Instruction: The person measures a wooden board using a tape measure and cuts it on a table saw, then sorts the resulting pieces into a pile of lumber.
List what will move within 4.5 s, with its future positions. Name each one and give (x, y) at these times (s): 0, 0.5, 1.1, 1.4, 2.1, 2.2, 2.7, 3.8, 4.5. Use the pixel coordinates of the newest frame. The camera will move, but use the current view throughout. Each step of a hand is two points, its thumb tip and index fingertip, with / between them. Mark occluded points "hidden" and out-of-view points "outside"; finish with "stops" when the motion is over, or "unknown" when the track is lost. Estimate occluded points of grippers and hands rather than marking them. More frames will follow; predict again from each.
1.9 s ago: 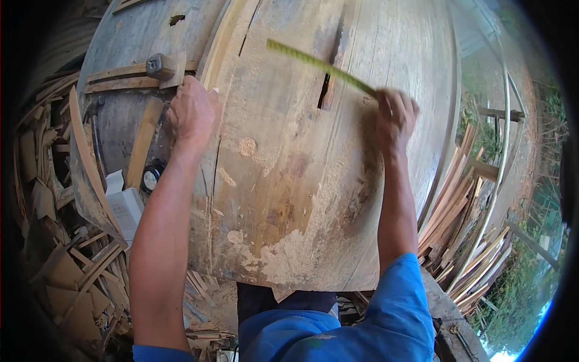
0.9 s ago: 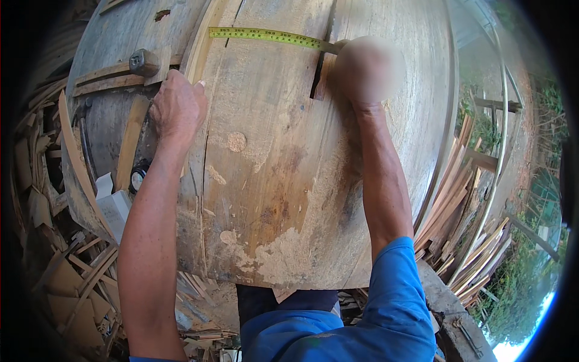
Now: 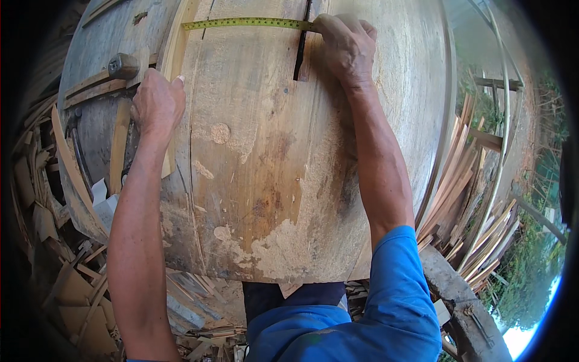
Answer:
yellow measuring tape strip: (249, 22) (382, 54) (394, 50) (402, 50) (103, 133) stops
long wooden saw fence: (173, 56) (170, 29) (160, 40) stops
dark clamp knob: (123, 67) (123, 67) (145, 57) (143, 49) hidden hidden hidden hidden hidden
left hand: (178, 80)/(157, 83) (172, 67)/(150, 75) (141, 34)/(149, 48) (147, 25)/(152, 37) (143, 256)/(134, 252) (173, 270)/(168, 265) (208, 273)/(205, 269) (233, 297)/(232, 295) (188, 256)/(194, 252)
right hand: (320, 25)/(316, 22) (400, 103)/(402, 102) (417, 104)/(420, 106) (426, 104)/(431, 98) (172, 160)/(171, 146) (223, 219)/(222, 207) (429, 312)/(447, 316) (425, 278)/(437, 273) (281, 307)/(278, 296)

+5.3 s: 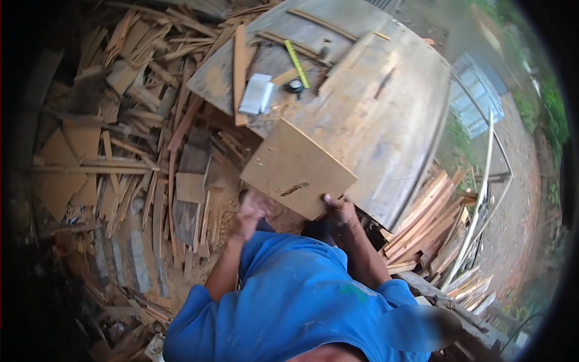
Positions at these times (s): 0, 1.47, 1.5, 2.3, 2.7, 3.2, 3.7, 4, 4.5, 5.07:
wooden board with a dark knot hole: (298, 169) (338, 131) (339, 131) (346, 111) (351, 105) (355, 101) (358, 98) (358, 98) (359, 95) (340, 125)
left hand: (260, 211)/(258, 187) (335, 151)/(342, 128) (334, 150)/(342, 126) (338, 123)/(353, 105) (341, 116)/(356, 100) unknown
right hand: (324, 197)/(324, 183) (358, 152)/(370, 144) (356, 156)/(369, 146) (364, 140)/(374, 128) (367, 134)/(377, 123) (370, 130)/(379, 119) (371, 128)/(380, 117) (372, 127)/(381, 116) (373, 125)/(382, 114) (358, 159)/(367, 146)

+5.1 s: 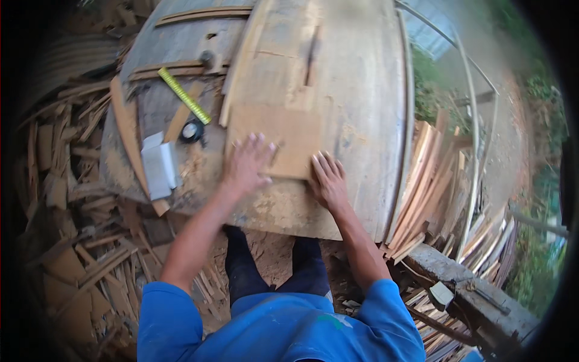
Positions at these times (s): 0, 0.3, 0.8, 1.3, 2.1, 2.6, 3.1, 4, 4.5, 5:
black tape measure: (191, 132) (191, 132) (220, 187) (365, 182) (362, 181) (361, 180) (361, 181) (362, 180) (364, 179) (366, 183)
wooden board with a dark knot hole: (273, 141) (277, 206) stops
left hand: (270, 179)/(275, 145) (268, 236)/(266, 210) (208, 181)/(209, 168) (229, 167)/(229, 161) stops
right hand: (313, 179)/(319, 157) (215, 169)/(206, 145) (219, 197)/(216, 172) (358, 186)/(353, 172) (358, 184)/(355, 172) (359, 184)/(356, 173) (359, 185)/(356, 174) (359, 183)/(356, 172) (361, 182)/(358, 171) (362, 186)/(359, 174)

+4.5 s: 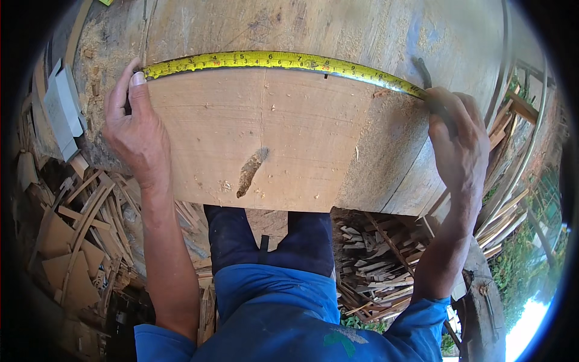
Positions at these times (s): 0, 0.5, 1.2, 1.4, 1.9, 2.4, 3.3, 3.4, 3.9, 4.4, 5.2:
black tape measure: (441, 110) (442, 119) (375, 151) (199, 114) hidden hidden hidden hidden hidden hidden hidden
wooden board with a dark knot hole: (256, 138) (256, 138) (256, 138) (256, 138) (247, 132) (256, 6) outside outside outside hidden hidden
left hand: (136, 76)/(135, 62) (135, 77)/(136, 63) (140, 98)/(138, 95) (103, 123)/(105, 113) (209, 212)/(194, 186) (249, 96)/(278, 7) outside outside unknown
right hand: (440, 118)/(436, 91) (439, 127)/(437, 99) (359, 159)/(356, 126) (150, 148)/(143, 97) (212, 174)/(204, 124) (319, 98)/(349, 52) outside outside outside unknown

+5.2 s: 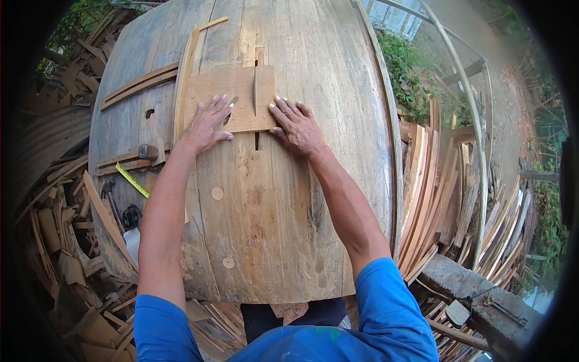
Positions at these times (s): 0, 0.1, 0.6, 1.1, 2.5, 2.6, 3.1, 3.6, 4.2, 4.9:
wooden board with a dark knot hole: (228, 100) (228, 98) (228, 90) (221, 84) (221, 4) (203, 4) (131, 257) (289, 315) (301, 315) (358, 307)
narrow wooden offcut: hidden hidden hidden (300, 84) (314, 76) (310, 78) (332, 139) (422, 256) (430, 259) hidden
left hand: (228, 139)/(231, 104) (227, 137)/(231, 103) (227, 128)/(230, 96) (226, 120)/(230, 88) (203, 21)/(204, 11) (180, 26)/(179, 17) (144, 292)/(131, 281) (276, 330)/(281, 322) (289, 327)/(293, 323) (363, 344)/(362, 336)
right hand: (271, 128)/(272, 104) (271, 127)/(272, 103) (270, 117)/(271, 94) (300, 115)/(305, 93) (310, 117)/(317, 96) (308, 117)/(313, 97) (323, 164)/(337, 149) (408, 263)/(415, 253) (374, 296)/(368, 290) (385, 320)/(396, 289)

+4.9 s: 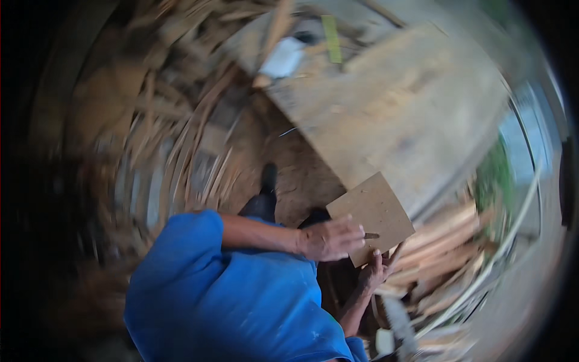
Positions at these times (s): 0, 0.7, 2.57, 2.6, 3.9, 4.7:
wooden board with a dark knot hole: (370, 219) (210, 202) (248, 114) (247, 109) hidden hidden
plain square wooden board: hidden (200, 151) (228, 141) (235, 146) (308, 183) (360, 153)
left hand: (342, 253)/(357, 236) (201, 210)/(203, 211) (237, 125)/(239, 125) (235, 118)/(238, 119) (277, 186)/(278, 156) (326, 173)/(325, 152)
right hand: (374, 251)/(399, 239) (243, 161)/(248, 155) (249, 158)/(258, 148) (255, 164)/(266, 154) (337, 224)/(337, 210) (373, 172)/(364, 166)

